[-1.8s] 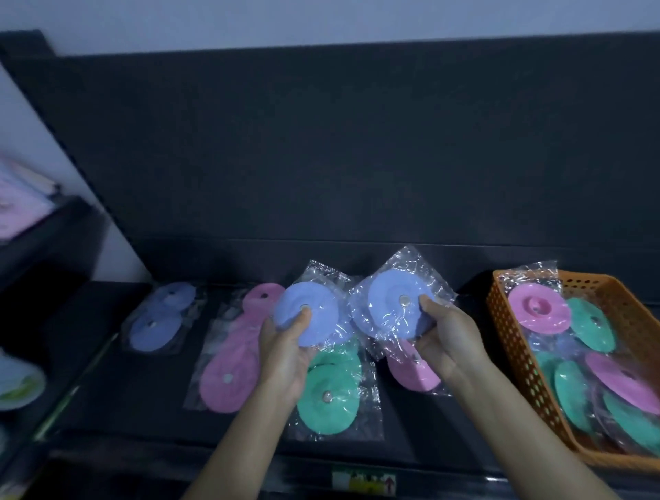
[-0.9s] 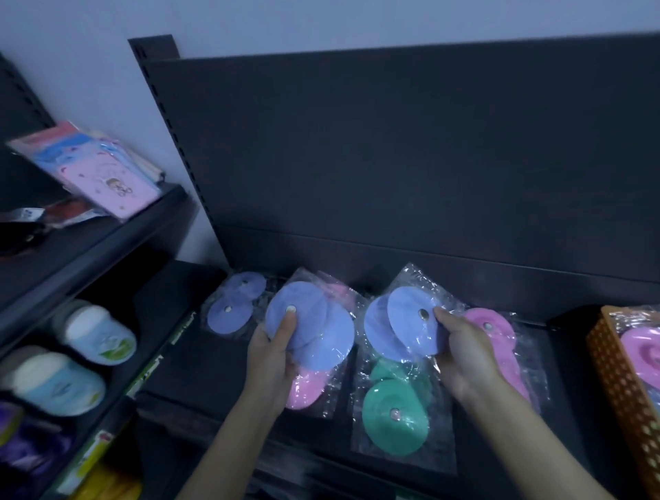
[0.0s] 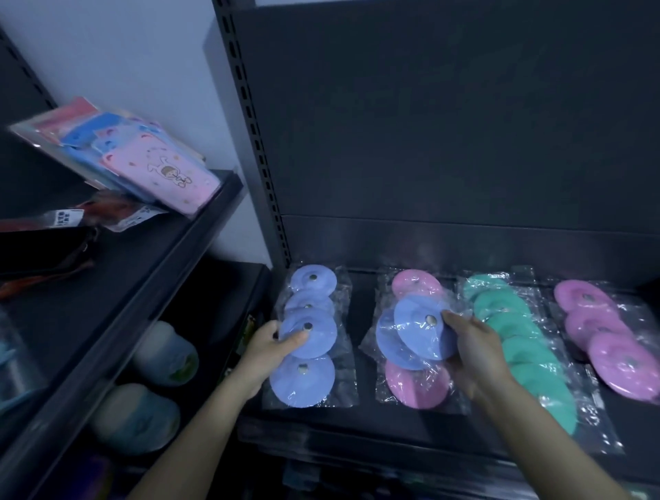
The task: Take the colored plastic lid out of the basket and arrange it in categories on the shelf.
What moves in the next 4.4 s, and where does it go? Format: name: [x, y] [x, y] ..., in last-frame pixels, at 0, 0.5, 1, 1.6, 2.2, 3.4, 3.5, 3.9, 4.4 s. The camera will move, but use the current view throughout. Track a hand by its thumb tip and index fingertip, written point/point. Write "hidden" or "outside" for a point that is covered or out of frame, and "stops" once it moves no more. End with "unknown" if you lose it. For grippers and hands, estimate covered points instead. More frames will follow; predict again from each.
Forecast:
blue lid in clear wrapper: [302, 377] [300, 382] [273, 396] [300, 371] [267, 389] stops
blue lid in clear wrapper: [426, 326] [382, 321] [343, 324] [377, 304] [376, 305] [320, 375] [310, 381] [313, 371] [298, 388]
blue lid in clear wrapper: [396, 339] [357, 335] [320, 332] hidden hidden [274, 335] [277, 333] [248, 326] [255, 325]
left hand: [308, 333]/[301, 338] [292, 323]/[278, 345] [257, 385]/[262, 369] [292, 347]/[287, 337] [282, 332]/[276, 323] [260, 332]/[279, 329] [269, 336]/[280, 330] [238, 338]/[253, 313] [290, 369]/[255, 307]
right hand: [438, 312]/[435, 309] [403, 308]/[402, 314] [361, 310]/[365, 313] [397, 291]/[397, 295] [397, 293]/[395, 300] [351, 360]/[332, 361] [341, 365]/[324, 368] [341, 357]/[337, 360] [309, 402]/[300, 360]

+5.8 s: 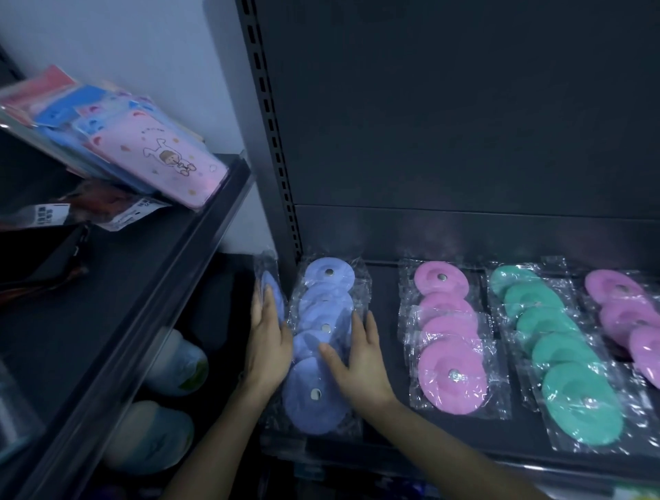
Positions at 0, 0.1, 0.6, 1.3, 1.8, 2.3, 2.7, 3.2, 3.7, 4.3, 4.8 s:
blue lid in clear wrapper: [272, 297] [274, 297] [281, 268] [345, 262] [481, 290] [605, 303] outside outside outside outside outside
left hand: [283, 317]/[266, 278] [280, 320]/[268, 276] [274, 297]/[273, 255] [330, 288]/[338, 250] [449, 298]/[498, 275] [596, 310]/[550, 252] [655, 314]/[648, 300] outside outside outside outside
right hand: [319, 343]/[353, 307] [318, 338]/[351, 308] [356, 295]/[361, 295] [417, 326]/[423, 293] [534, 256]/[482, 271] [637, 310]/[630, 289] outside outside outside outside outside

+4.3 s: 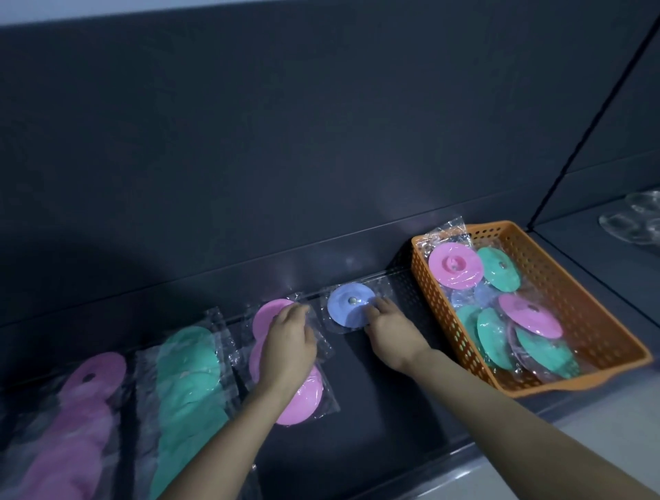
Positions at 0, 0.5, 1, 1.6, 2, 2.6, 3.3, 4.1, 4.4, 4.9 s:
pink lid in clear wrapper: [455, 265] [455, 265] [455, 265] [439, 267] [435, 266] [412, 253] [316, 294] [300, 402] [300, 406] [297, 400]
pink lid in clear wrapper: [530, 314] [530, 314] [530, 314] [500, 305] [514, 287] [478, 246] [362, 308] [331, 442] [329, 446] [319, 443]
left hand: [302, 327]/[305, 305] [320, 380]/[302, 327] [363, 342]/[344, 297] [481, 285]/[467, 260] [475, 292]/[460, 252] [438, 241]/[439, 241] [343, 313]/[334, 295] [316, 440]/[283, 403] [297, 422]/[266, 391] [281, 394]/[249, 355]
right hand: [373, 324]/[363, 306] [354, 331]/[345, 306] [402, 303]/[391, 288] [517, 316]/[522, 311] [540, 274]/[538, 271] [515, 253]/[524, 231] [402, 266]/[389, 282] [342, 413]/[343, 399] [336, 413]/[343, 410] [323, 434]/[312, 356]

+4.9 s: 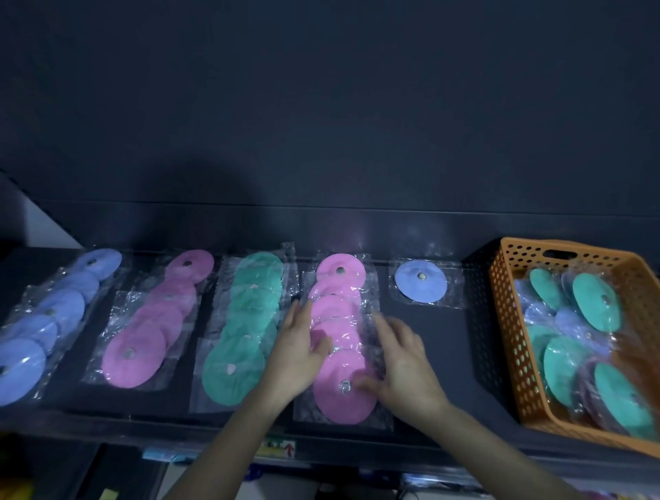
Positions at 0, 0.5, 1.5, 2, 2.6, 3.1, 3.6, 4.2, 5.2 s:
left hand: [326, 331]/[310, 289] [333, 313]/[326, 281] [265, 371]/[260, 337] [265, 332]/[263, 296] [268, 333]/[264, 292] [250, 261]/[246, 245] [222, 264]/[226, 261] [259, 357]/[252, 322] [266, 354]/[257, 317]
right hand: [352, 379]/[363, 311] [335, 400]/[339, 330] [269, 293]/[261, 267] [292, 253]/[288, 264] [310, 273]/[304, 278] [310, 267]/[300, 268] [309, 269]/[301, 274] [268, 318]/[280, 310] [283, 302]/[285, 315]

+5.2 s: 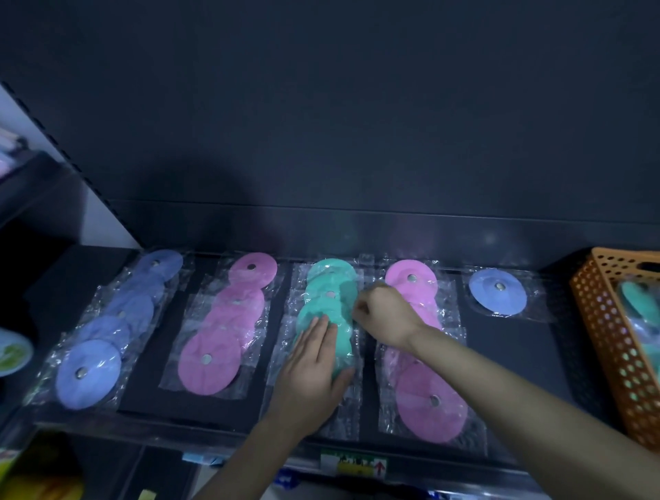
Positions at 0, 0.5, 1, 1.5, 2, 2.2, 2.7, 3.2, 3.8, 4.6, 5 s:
pink lid in clear wrapper: hidden hidden outside outside outside outside [604, 289] [589, 303] [570, 287] [583, 288] [616, 285]
green lid in clear wrapper: hidden [649, 303] [649, 303] [649, 303] [649, 303] [649, 303] [649, 303] [649, 303] outside outside outside
left hand: [353, 366]/[335, 326] [507, 345]/[507, 327] outside outside outside outside [633, 294]/[609, 273] [607, 314]/[595, 289] [590, 303]/[592, 267] [611, 303]/[603, 274] [619, 299]/outside
right hand: [362, 310]/[367, 325] [551, 318]/[539, 314] outside outside outside outside outside/[648, 333] outside outside/[635, 318] outside outside

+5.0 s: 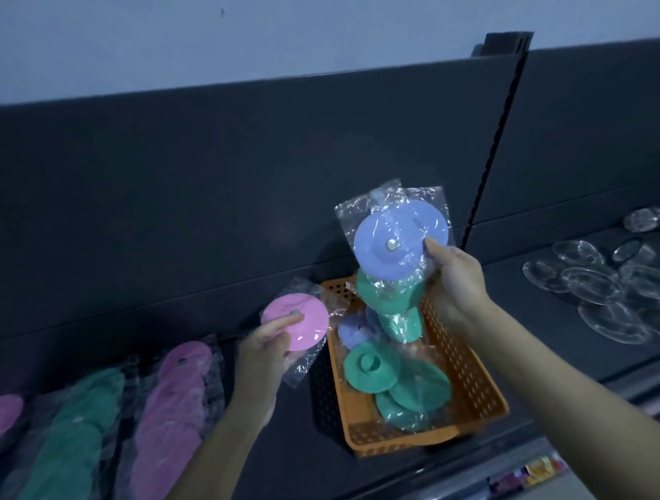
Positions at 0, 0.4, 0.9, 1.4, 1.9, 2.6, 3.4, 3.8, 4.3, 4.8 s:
pink lid in clear wrapper: [295, 322] [283, 326] [283, 332] [336, 313] [342, 313] [276, 301] [200, 330] [103, 380] outside outside
blue lid in clear wrapper: [389, 245] [369, 290] [359, 295] [375, 285] [385, 338] [318, 308] [247, 375] [155, 415] [42, 480] outside
blue lid in clear wrapper: [422, 226] [395, 262] [384, 269] [398, 263] [407, 284] [341, 304] [246, 332] [162, 364] [61, 428] [46, 452]
green lid in clear wrapper: [390, 289] [384, 334] [372, 338] [379, 341] hidden hidden hidden hidden hidden hidden
left hand: [289, 335]/[306, 315] [280, 340]/[293, 321] [292, 341]/[296, 329] [349, 340]/[346, 347] [344, 347]/[349, 342] [289, 304]/[297, 308] [221, 354]/[197, 369] [91, 393]/[93, 403] outside outside
right hand: [424, 241]/[436, 257] [400, 274]/[414, 283] [392, 288]/[394, 289] [401, 286]/[402, 280] [420, 306]/[423, 309] [346, 316]/[326, 299] [253, 357]/[266, 327] [170, 389]/[167, 377] [48, 457]/[61, 436] [26, 485]/[41, 464]

